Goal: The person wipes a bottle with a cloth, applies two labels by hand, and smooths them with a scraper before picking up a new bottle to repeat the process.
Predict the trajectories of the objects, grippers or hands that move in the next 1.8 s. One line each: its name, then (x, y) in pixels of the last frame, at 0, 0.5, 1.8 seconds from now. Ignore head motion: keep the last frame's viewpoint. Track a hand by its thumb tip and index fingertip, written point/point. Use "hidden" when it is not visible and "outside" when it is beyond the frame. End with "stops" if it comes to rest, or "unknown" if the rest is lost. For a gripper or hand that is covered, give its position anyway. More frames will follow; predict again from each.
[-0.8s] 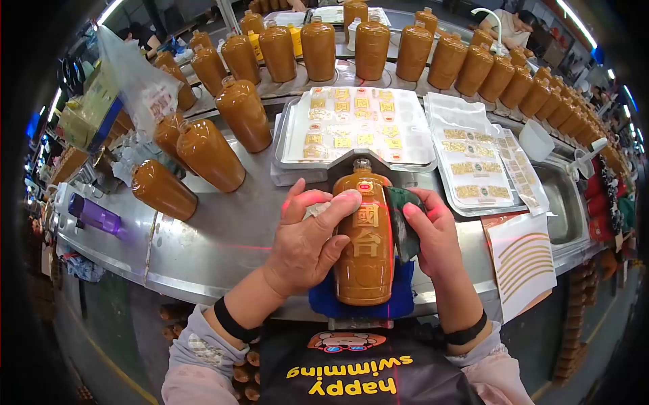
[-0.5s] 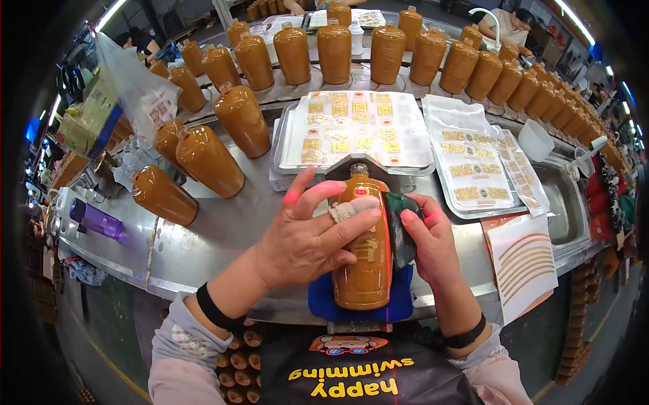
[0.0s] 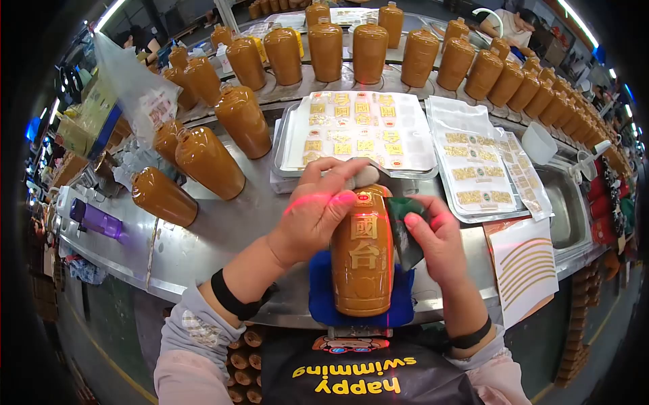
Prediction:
small white cloth: (365, 176) (324, 202) (341, 247)
dark green scraper: (406, 229) (369, 309) (387, 251)
left hand: (357, 199)/(362, 163) (330, 237)/(314, 190) (375, 324)/(351, 239)
right hand: (408, 214)/(408, 198) (376, 316)/(366, 305) (395, 234)/(393, 228)

